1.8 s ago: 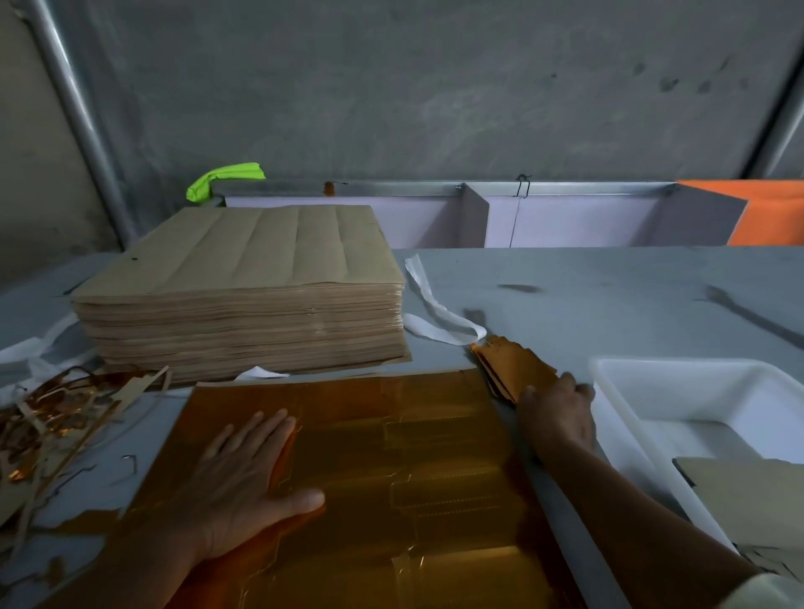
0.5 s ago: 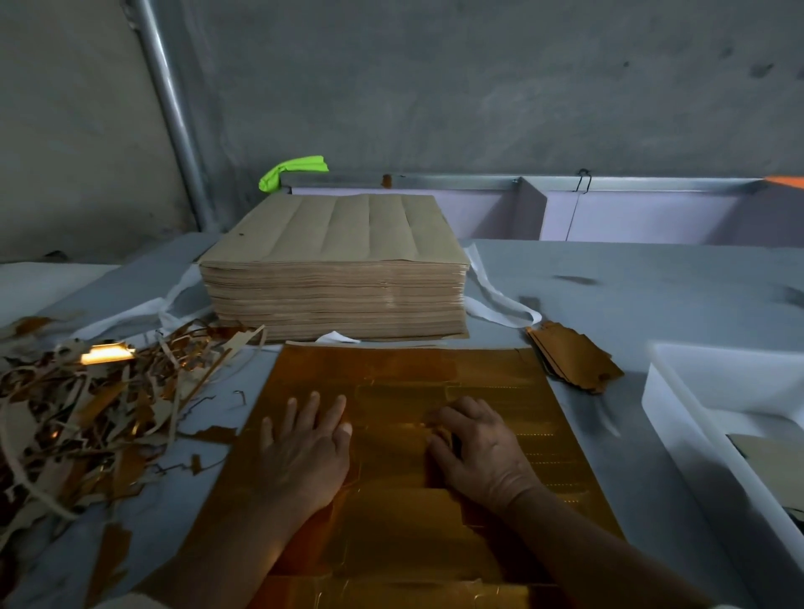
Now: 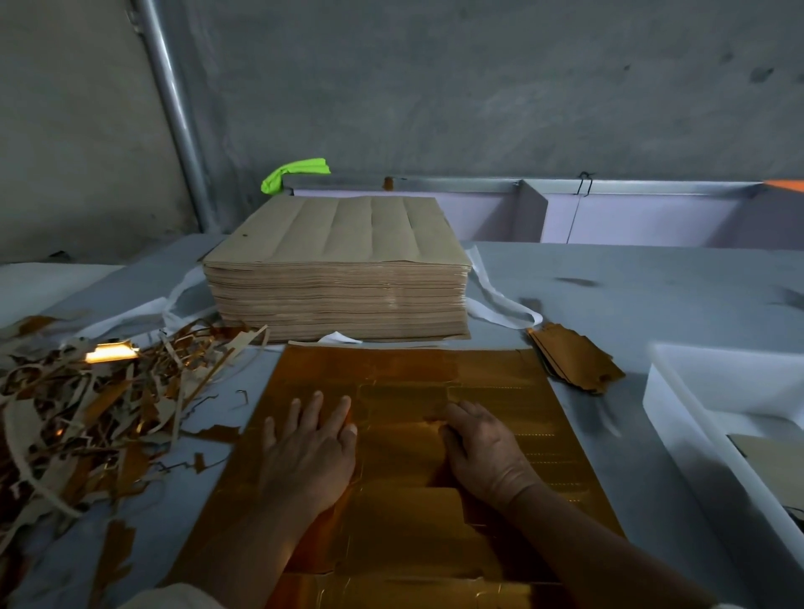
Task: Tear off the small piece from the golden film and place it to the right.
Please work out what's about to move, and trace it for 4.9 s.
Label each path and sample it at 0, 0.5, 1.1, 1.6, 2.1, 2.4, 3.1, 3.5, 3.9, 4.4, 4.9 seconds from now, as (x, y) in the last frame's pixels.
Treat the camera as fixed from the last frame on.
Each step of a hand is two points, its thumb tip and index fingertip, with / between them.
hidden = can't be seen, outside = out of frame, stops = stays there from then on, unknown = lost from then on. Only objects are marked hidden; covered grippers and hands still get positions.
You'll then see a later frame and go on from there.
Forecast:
small golden film piece: (402, 455) (401, 454) (414, 442) (431, 422) (521, 352) (567, 341) (558, 345) (577, 357) stops
small golden film piece: hidden hidden hidden (429, 454) (429, 454) (429, 454) (429, 454) (429, 454) (429, 454) (429, 454) (412, 545)
left hand: (351, 417)/(342, 383) (350, 417)/(342, 382) (352, 417)/(342, 382) (353, 417)/(343, 384) (350, 415)/(341, 383) (352, 413)/(342, 381) (351, 417)/(341, 384) (348, 411)/(340, 382) (386, 575)/(371, 441) (386, 583)/(376, 445) (388, 586)/(391, 458)
right hand: (437, 424)/(423, 413) (441, 422)/(423, 411) (459, 408)/(442, 399) (474, 396)/(462, 391) (566, 365)/(562, 346) (605, 356)/(594, 336) (567, 363)/(567, 346) (420, 472)/(419, 454) (426, 494)/(422, 473) (427, 490)/(422, 483) (428, 496)/(422, 484)

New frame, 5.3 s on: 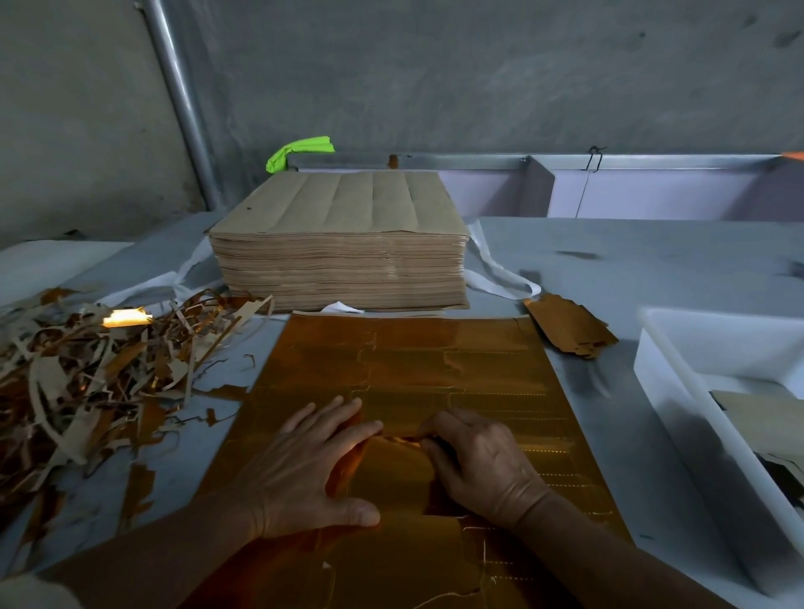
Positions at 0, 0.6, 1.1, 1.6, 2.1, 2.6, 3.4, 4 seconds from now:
small golden film piece: (404, 477) (404, 478) (409, 476) (422, 471) (474, 457) (473, 447) (473, 440) (542, 310)
left hand: (381, 519)/(383, 412) (379, 522)/(370, 400) (380, 521)/(373, 401) (384, 524)/(376, 403) (383, 524)/(377, 402) (383, 509)/(380, 402) (388, 442)/(390, 459) (397, 441)/(402, 449)
right hand: (422, 437)/(417, 430) (427, 434)/(427, 434) (435, 431)/(440, 436) (436, 418)/(432, 430) (467, 402)/(467, 409) (457, 392)/(455, 394) (468, 396)/(464, 398) (579, 310)/(570, 306)

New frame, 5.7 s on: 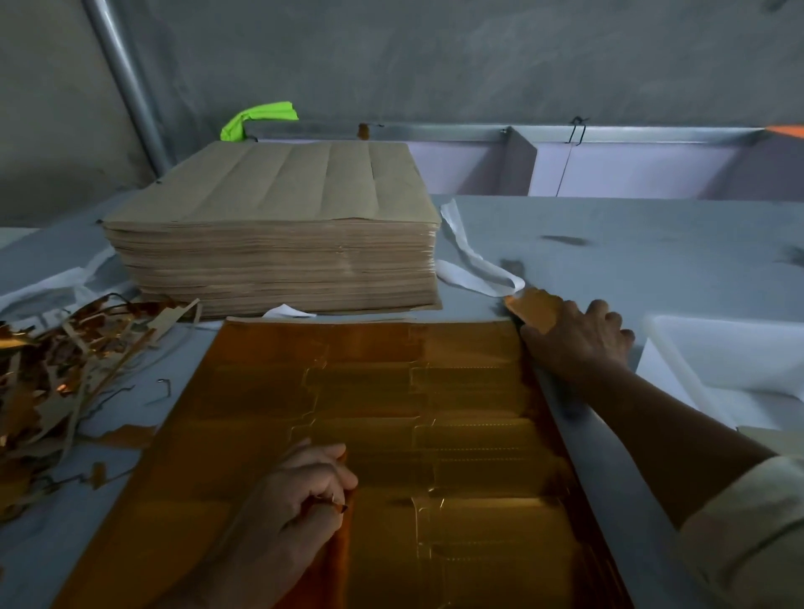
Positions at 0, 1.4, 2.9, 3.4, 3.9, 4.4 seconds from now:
small golden film piece: hidden outside outside (484, 554) (490, 452) (480, 383)
left hand: (350, 511)/(348, 534) (247, 465)/(274, 446) (296, 516)/(307, 474) (299, 519)/(309, 479) (316, 482)/(321, 459) (457, 416)/(460, 420)
right hand: (529, 324)/(564, 311) outside/(329, 604) (396, 558)/(402, 567) (447, 492)/(458, 507) (467, 394)/(476, 406) (507, 354)/(507, 350)

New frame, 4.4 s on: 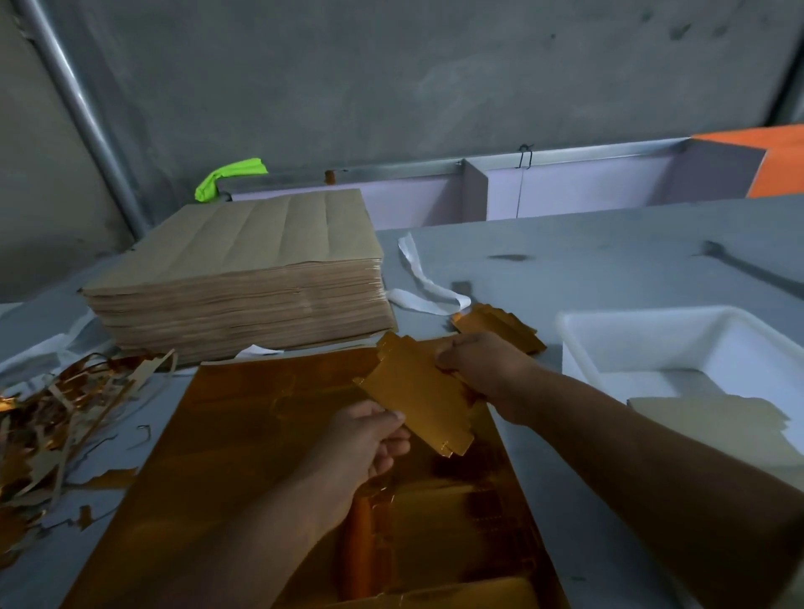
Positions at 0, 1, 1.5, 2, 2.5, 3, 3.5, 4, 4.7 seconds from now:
small golden film piece: (418, 392) (484, 333) (498, 331) stops
left hand: (398, 421)/(402, 425) (458, 333)/(462, 338) (469, 337)/(463, 331) (480, 335)/(476, 336) (362, 340)/(369, 326) (221, 389)/(229, 361) (229, 393)/(232, 369) (241, 377)/(227, 355) (237, 376)/(216, 357)
right hand: (437, 364)/(436, 360) (434, 431)/(451, 432) (429, 436)/(436, 434) (433, 440)/(444, 434) (428, 437)/(431, 435) (394, 432)/(399, 435) (290, 394)/(297, 384) (280, 389)/(289, 383) (278, 372)/(300, 376)

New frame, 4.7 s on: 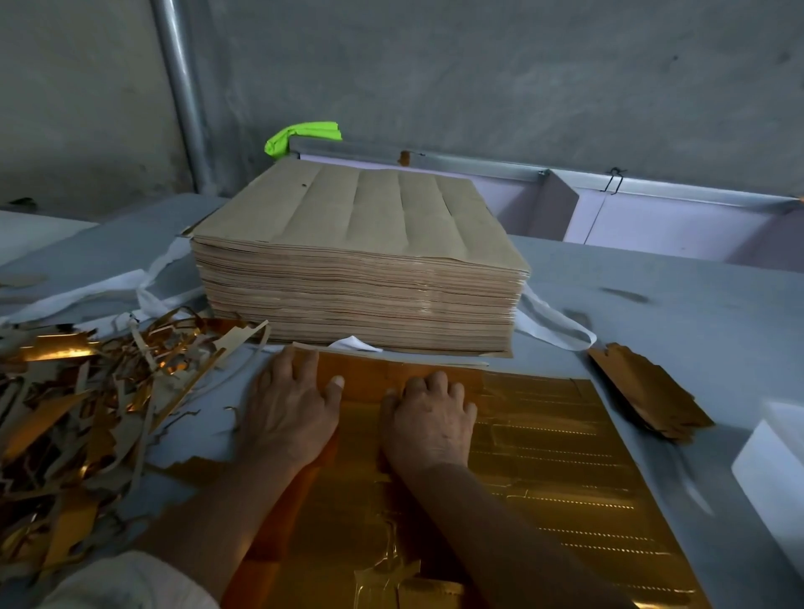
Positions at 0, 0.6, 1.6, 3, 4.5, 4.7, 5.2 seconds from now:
small golden film piece: (352, 379) (352, 379) (340, 370) (334, 363) (330, 362) (323, 364) (317, 363)
bent film offcut strip: hidden hidden hidden (265, 341) hidden (242, 386) (228, 387)
long thin offcut strip: hidden hidden (401, 344) (401, 344) (407, 319) (419, 330) hidden
left hand: (338, 371)/(312, 341) (323, 365)/(298, 337) (289, 356)/(286, 354) (274, 355)/(272, 349) unknown
right hand: (391, 380)/(405, 386) (390, 386)/(400, 388) (396, 386)/(404, 375) (395, 368)/(393, 375) (382, 371)/(381, 312) (379, 375)/(360, 328) (388, 366)/(388, 320)

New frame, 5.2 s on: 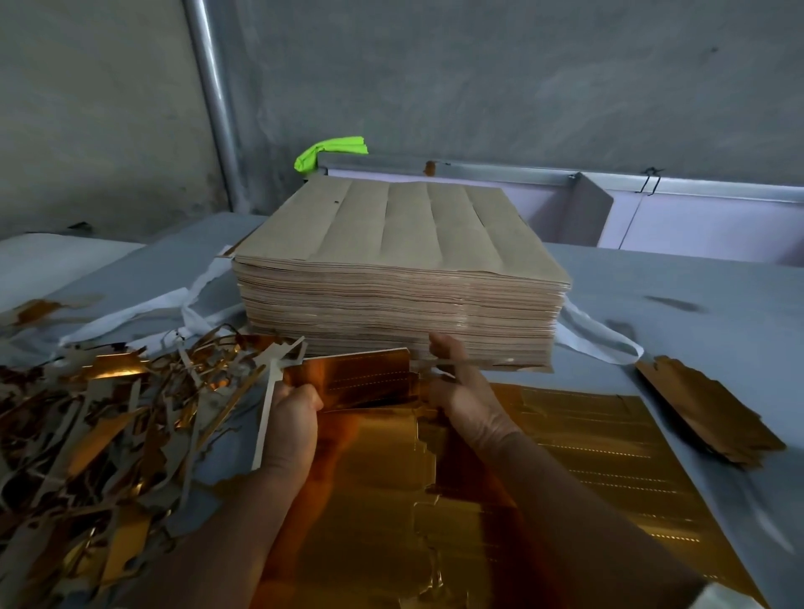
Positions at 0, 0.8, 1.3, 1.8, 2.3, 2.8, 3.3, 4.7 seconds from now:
small golden film piece: (354, 380) (364, 389) (372, 375) (402, 371) (429, 355) (560, 365) (713, 387) (730, 416)
bent film offcut strip: (269, 404) (278, 398) (327, 352) (331, 343) (333, 343) (330, 343) (329, 342) (315, 336)
left hand: (316, 395)/(322, 383) (320, 396)/(327, 390) (316, 362)/(330, 372) (313, 366)/(320, 369) (314, 367)/(327, 377) (317, 375)/(326, 378) (319, 383)/(324, 377) (313, 381)/(320, 372)
right hand: (425, 383)/(423, 336) (410, 399)/(409, 403) (421, 385)/(419, 401) (443, 376)/(436, 389) (462, 376)/(460, 386) (585, 402)/(579, 406) (731, 434)/(709, 415) (401, 438)/(411, 436)

